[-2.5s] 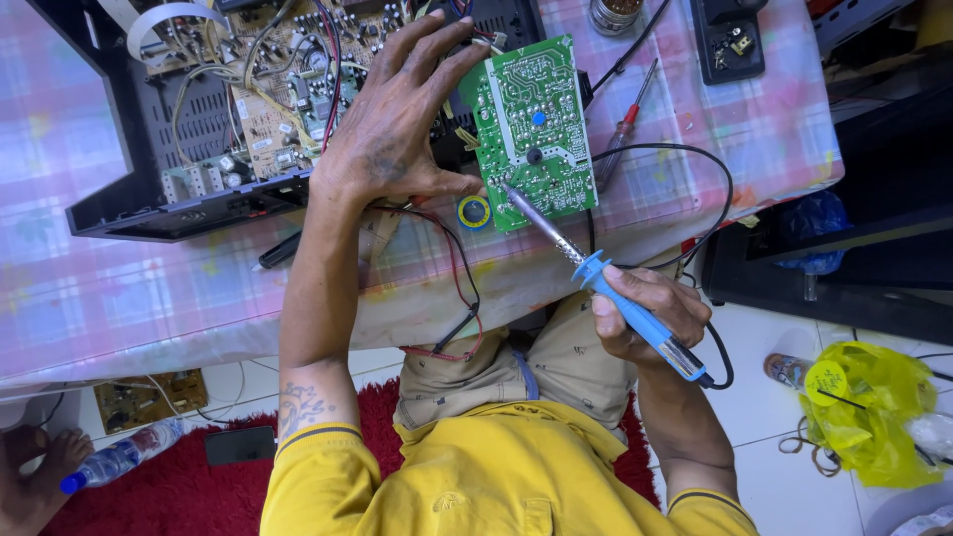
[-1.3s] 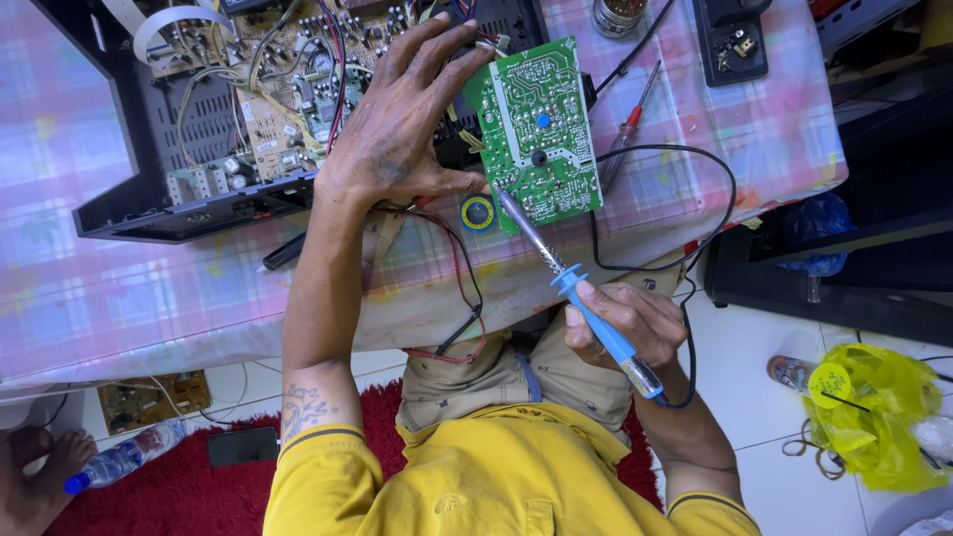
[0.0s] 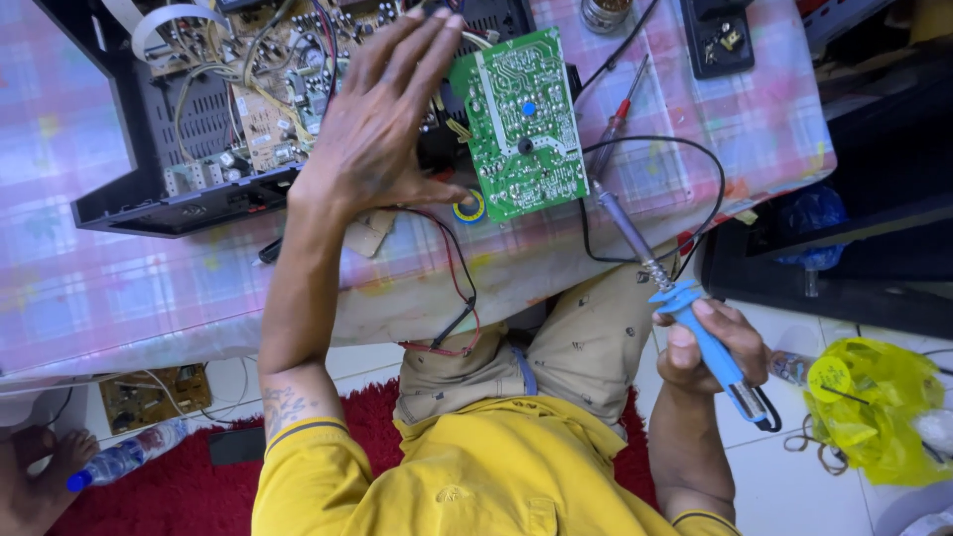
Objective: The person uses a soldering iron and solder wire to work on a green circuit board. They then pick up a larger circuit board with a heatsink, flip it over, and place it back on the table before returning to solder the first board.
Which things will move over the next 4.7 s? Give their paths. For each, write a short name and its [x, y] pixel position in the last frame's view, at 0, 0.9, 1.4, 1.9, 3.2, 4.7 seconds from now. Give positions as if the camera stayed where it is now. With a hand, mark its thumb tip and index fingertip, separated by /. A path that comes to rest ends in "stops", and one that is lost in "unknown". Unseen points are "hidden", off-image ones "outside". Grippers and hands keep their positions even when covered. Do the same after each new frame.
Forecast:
blue-handled soldering iron: [683, 307] [659, 323] [583, 283] [571, 276] [582, 278] [577, 271]
blue and yellow solder wire spool: [468, 205] [433, 254] [447, 222] [450, 216] [456, 227] [455, 225]
left hand: [477, 203]/[454, 25] [457, 258]/[437, 271] [468, 218]/[450, 232] [473, 213]/[452, 226] [478, 237]/[468, 208] [482, 235]/[468, 210]
right hand: [684, 333]/[701, 312] [653, 345]/[672, 324] [578, 297]/[585, 292] [562, 286]/[562, 289] [573, 286]/[581, 287] [566, 289]/[579, 273]

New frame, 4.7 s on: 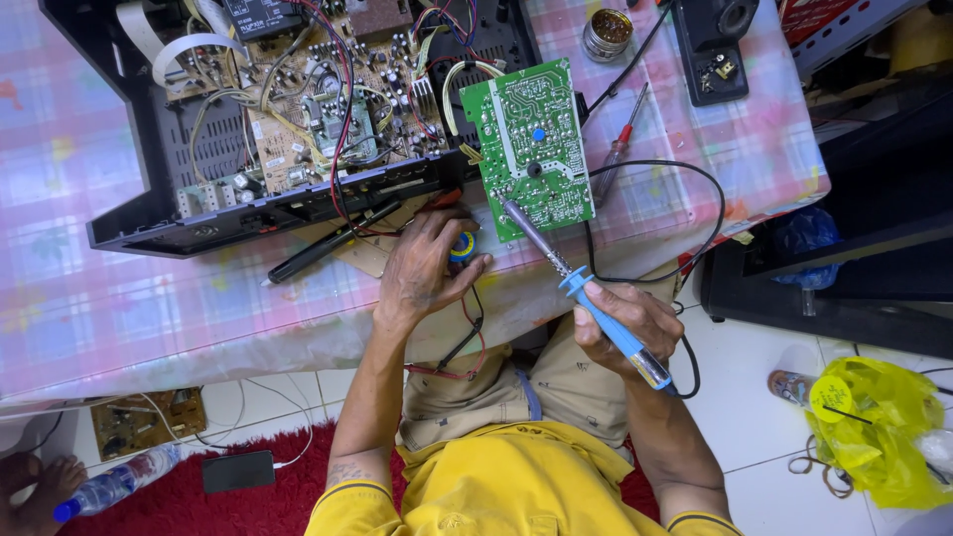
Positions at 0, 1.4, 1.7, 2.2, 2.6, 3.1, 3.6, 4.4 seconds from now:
blue-handled soldering iron: [584, 290] [597, 287] [595, 284] stops
right hand: [573, 308]/[585, 292] [594, 305]/[603, 288] [590, 306]/[594, 290] [600, 289]/[605, 276] [601, 296]/[603, 277] stops

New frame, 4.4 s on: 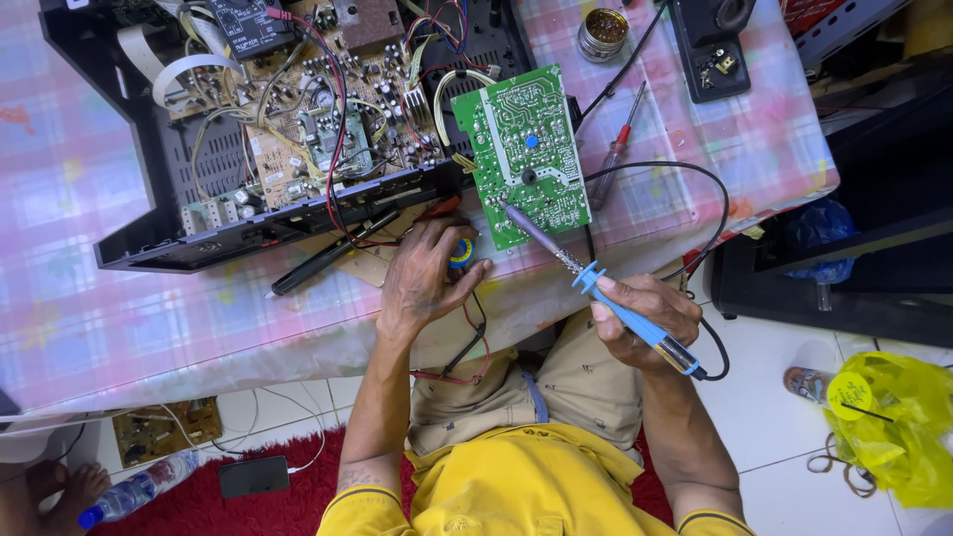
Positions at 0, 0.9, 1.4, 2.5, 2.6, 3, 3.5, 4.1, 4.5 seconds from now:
blue-handled soldering iron: [597, 284] [600, 282] [598, 286] [599, 285] [612, 287] [645, 285] [651, 287] [633, 280] [634, 278]
right hand: [595, 299]/[597, 289] [603, 300]/[607, 282] [599, 306]/[603, 290] [596, 303]/[605, 291] [608, 302]/[615, 288] [645, 301]/[651, 279] [654, 303]/[660, 277] [636, 294]/[638, 269] [640, 292]/[641, 269]

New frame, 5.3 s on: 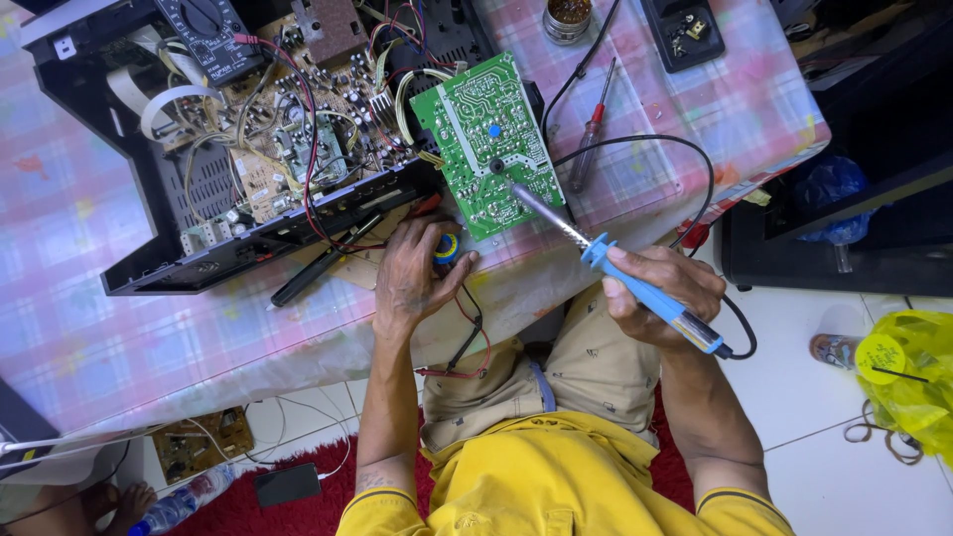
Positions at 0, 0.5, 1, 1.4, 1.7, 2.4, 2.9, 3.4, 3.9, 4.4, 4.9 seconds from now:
blue-handled soldering iron: [608, 259] [603, 261] [606, 264] [596, 267] [587, 272] [600, 266] [608, 253] [622, 253] [621, 265] [594, 268] [582, 273]
right hand: [607, 280]/[611, 260] [606, 275]/[608, 258] [608, 279]/[611, 260] [598, 287]/[598, 266] [586, 289]/[588, 274] [601, 288]/[601, 268] [610, 268]/[613, 249] [624, 269]/[627, 249] [625, 282]/[628, 262] [597, 285]/[598, 268] [581, 291]/[583, 274]

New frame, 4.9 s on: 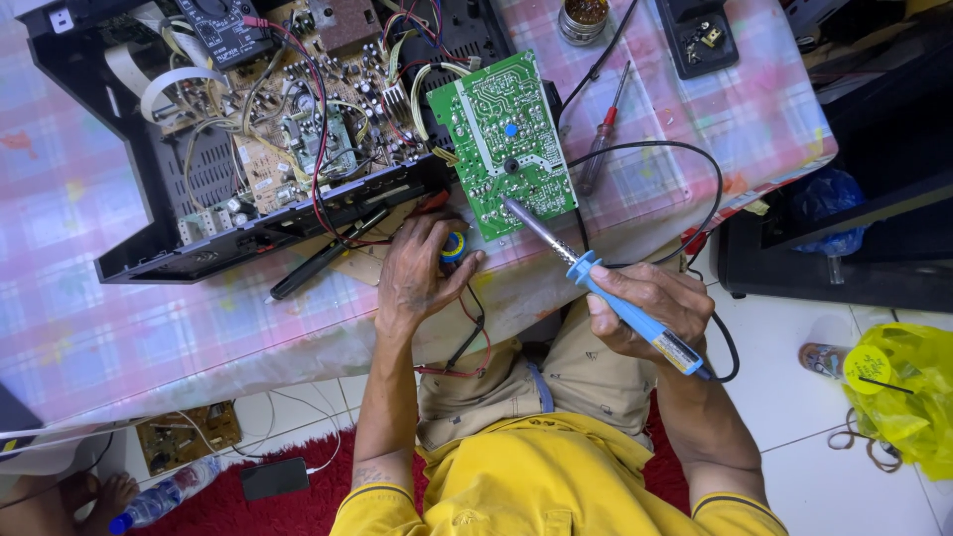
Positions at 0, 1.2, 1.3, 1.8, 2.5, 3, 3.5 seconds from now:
blue-handled soldering iron: [594, 277] [592, 280] [592, 283] [591, 290] [679, 271] [656, 239] [657, 228]
right hand: [593, 295]/[596, 278] [591, 297]/[592, 285] [588, 301]/[591, 288] [588, 311]/[590, 294] [687, 285]/[690, 256] [662, 240]/[658, 225] [668, 227]/[662, 212]

